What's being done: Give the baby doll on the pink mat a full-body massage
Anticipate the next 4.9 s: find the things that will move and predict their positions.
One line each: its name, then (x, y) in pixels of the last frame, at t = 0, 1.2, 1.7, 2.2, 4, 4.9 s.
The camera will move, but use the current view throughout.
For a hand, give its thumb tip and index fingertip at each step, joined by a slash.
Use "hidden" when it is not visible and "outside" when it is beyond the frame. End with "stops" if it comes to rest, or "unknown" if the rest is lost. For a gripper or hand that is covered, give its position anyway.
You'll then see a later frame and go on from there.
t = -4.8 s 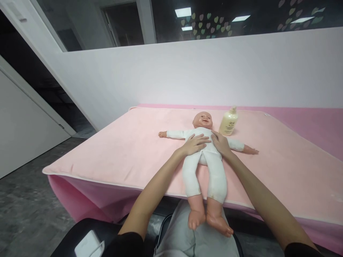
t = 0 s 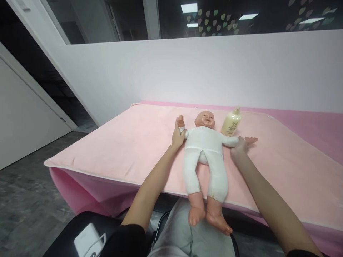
left hand: (185, 129)/(177, 118) (191, 135)/(197, 127) unknown
right hand: (240, 133)/(249, 131) (219, 139)/(212, 132) (230, 130)/(237, 127) (230, 132)/(243, 122) (229, 134)/(239, 127) (226, 132)/(235, 127)

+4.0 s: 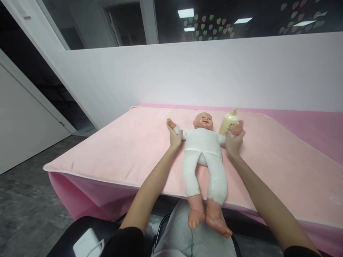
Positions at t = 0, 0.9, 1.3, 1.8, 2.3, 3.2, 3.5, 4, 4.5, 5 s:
left hand: (183, 131)/(172, 120) (183, 132)/(178, 120) (178, 130)/(166, 124) (191, 136)/(197, 129) (178, 130)/(170, 124) (187, 135)/(192, 126) unknown
right hand: (227, 134)/(236, 128) (224, 132)/(233, 128) (234, 132)/(244, 127) (217, 139)/(210, 131) (229, 131)/(238, 127) (216, 139)/(212, 131) (230, 130)/(239, 126) (228, 132)/(236, 123) (216, 140)/(209, 134) (233, 131)/(242, 127)

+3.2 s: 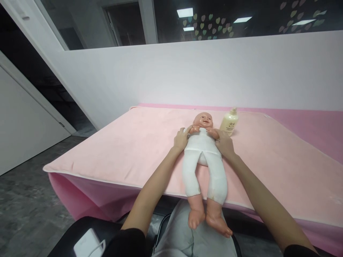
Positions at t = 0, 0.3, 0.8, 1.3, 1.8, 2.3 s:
right hand: (217, 138)/(212, 131) (231, 130)/(240, 125) (228, 132)/(236, 122) (216, 139)/(209, 133) (233, 130)/(242, 126) (217, 137)/(214, 129)

